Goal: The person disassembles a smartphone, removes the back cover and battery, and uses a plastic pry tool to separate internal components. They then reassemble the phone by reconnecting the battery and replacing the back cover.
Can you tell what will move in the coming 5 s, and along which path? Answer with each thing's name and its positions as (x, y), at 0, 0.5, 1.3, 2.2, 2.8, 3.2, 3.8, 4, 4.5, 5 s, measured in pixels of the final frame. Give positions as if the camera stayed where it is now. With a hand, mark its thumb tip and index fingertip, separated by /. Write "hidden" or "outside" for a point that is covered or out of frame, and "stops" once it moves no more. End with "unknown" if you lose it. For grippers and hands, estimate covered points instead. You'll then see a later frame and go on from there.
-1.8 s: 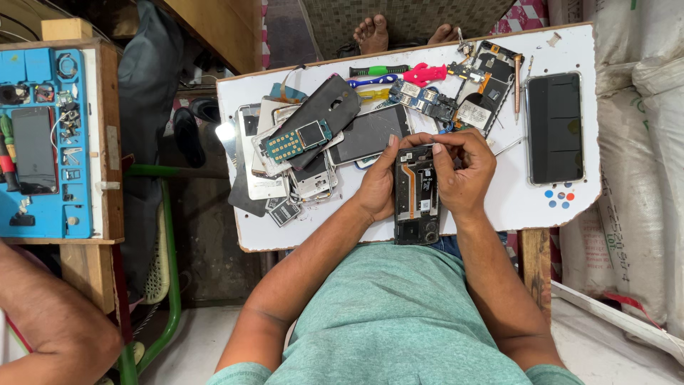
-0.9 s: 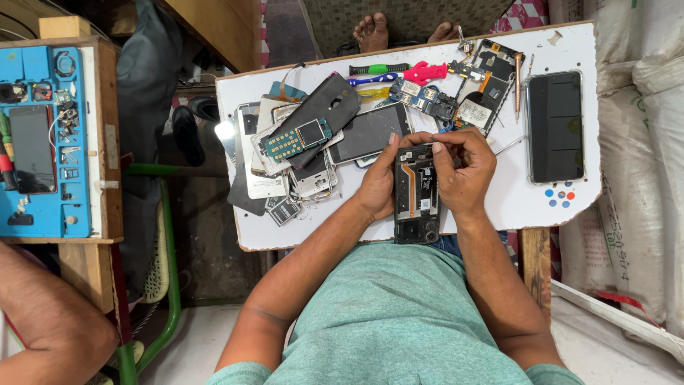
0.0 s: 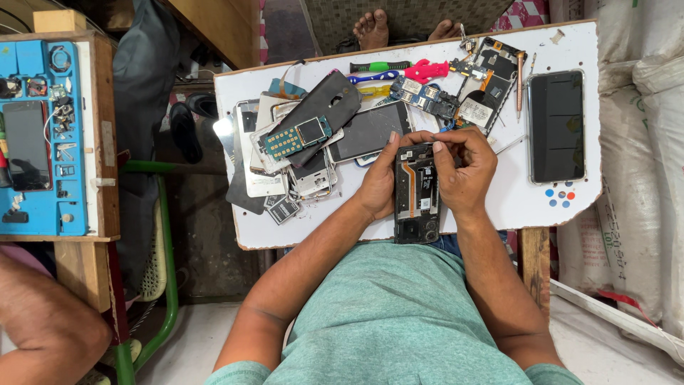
left hand: (392, 131)/(432, 140) (392, 131)/(432, 141) (389, 130)/(435, 140) (391, 132)/(438, 137) (381, 141)/(426, 138) (388, 146)/(426, 141) (390, 149)/(427, 146) (391, 143)/(426, 145) (368, 126)/(422, 144) (371, 128)/(426, 143)
right hand: (438, 142)/(438, 139) (438, 142)/(438, 139) (439, 141)/(439, 140) (455, 139)/(455, 137) (453, 140)/(453, 137) (450, 141)/(451, 139) (446, 143)/(447, 141) (448, 141)/(448, 138) (438, 148)/(440, 145) (400, 171)/(402, 168)

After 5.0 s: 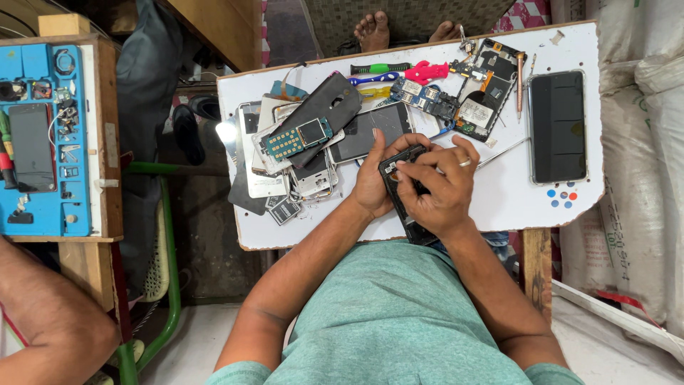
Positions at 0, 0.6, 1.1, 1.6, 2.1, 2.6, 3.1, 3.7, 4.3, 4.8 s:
opened black smartphone with orange flex cable: (415, 196) (413, 198) (416, 202) (415, 202) (416, 203) stops
left hand: (371, 129)/(425, 144) (369, 128)/(422, 145) (378, 128)/(427, 145) (379, 126)/(428, 141) (382, 131)/(429, 146) (391, 138)/(427, 145) (387, 137)/(428, 144) (396, 142)/(428, 143) (398, 146)/(429, 141) (399, 147)/(427, 141)
right hand: (400, 172)/(402, 169) (393, 172)/(395, 165) (412, 157)/(413, 150) (413, 160)/(412, 152) (419, 163)/(417, 154) (415, 161)/(411, 152) (410, 162)/(412, 155) (414, 159)/(420, 154) (412, 164)/(420, 162) (411, 166)/(419, 164)

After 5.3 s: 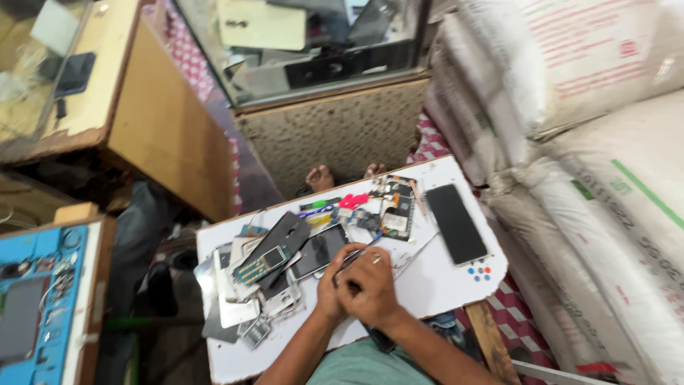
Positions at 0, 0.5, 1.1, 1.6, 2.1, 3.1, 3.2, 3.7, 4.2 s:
opened black smartphone with orange flex cable: (367, 302) (366, 305) (369, 307) (360, 294) (365, 296) (367, 287) (364, 290) (365, 301) (362, 302)
right hand: (341, 279)/(344, 280) (343, 273)/(347, 273) (368, 263)/(370, 260) (370, 268)/(372, 264) (363, 259)/(364, 255) (337, 276)/(340, 277) (332, 280)/(335, 277) (342, 274)/(345, 269) (343, 278)/(347, 275)

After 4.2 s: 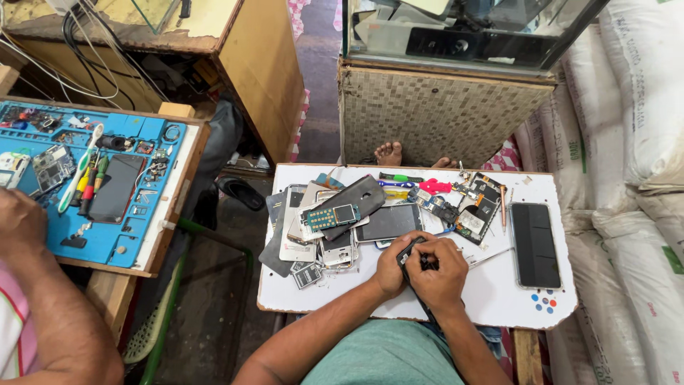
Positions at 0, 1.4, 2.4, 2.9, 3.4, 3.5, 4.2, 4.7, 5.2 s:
right hand: (415, 250)/(422, 247) (424, 241)/(430, 240) (410, 254)/(413, 252) (403, 257)/(410, 254) (412, 250)/(419, 250) (407, 254)/(413, 252) (434, 240)/(441, 239) (426, 246)/(429, 243) (425, 240)/(431, 239)

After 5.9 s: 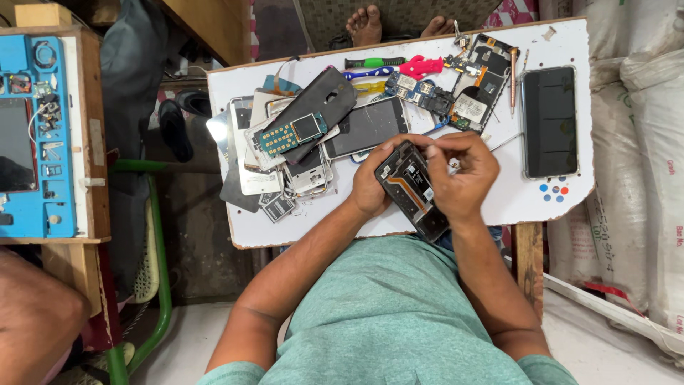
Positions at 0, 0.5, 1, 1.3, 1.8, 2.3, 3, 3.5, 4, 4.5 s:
opened black smartphone with orange flex cable: (415, 192) (414, 191) (435, 207) (427, 215) (421, 187) (421, 184) (419, 180) stops
left hand: (389, 144)/(425, 141) (376, 138)/(420, 141) (351, 144)/(419, 143) (419, 149)/(455, 176) (414, 153)/(448, 152) (409, 149)/(440, 165) (410, 148)/(435, 167) (408, 150)/(435, 169) (408, 150)/(434, 163) (406, 148)/(433, 160)
right hand: (432, 146)/(438, 145) (452, 147)/(458, 144) (470, 161)/(474, 157) (456, 165)/(457, 160) (460, 156)/(466, 151) (441, 154)/(446, 151) (430, 163)/(438, 163) (424, 163)/(433, 166) (421, 170)/(428, 174) (413, 177)/(419, 180)

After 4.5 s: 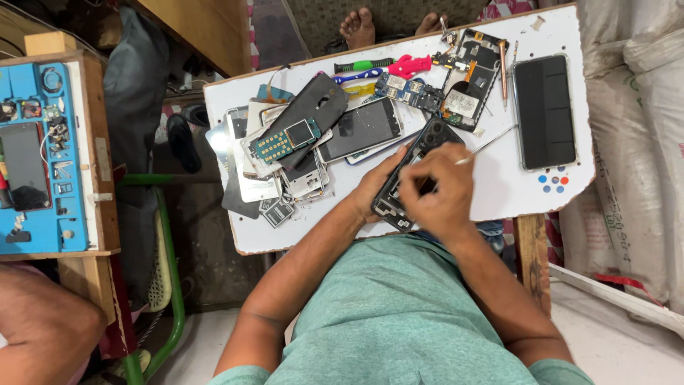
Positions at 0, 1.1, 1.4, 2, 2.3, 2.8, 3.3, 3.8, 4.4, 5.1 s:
left hand: (402, 148)/(429, 159) (399, 145)/(430, 157) (399, 145)/(428, 158) (399, 146)/(428, 153) (401, 142)/(431, 154) (395, 148)/(422, 156) (396, 148)/(424, 156) (392, 147)/(420, 147) (389, 141)/(424, 153) (394, 142)/(421, 153)
right hand: (407, 176)/(412, 179) (394, 183)/(400, 184) (396, 180)/(403, 181) (403, 171)/(410, 173) (402, 171)/(411, 171) (386, 189)/(392, 192) (396, 178)/(402, 179) (383, 201)/(388, 197) (428, 174)/(432, 167) (388, 190)/(388, 183)

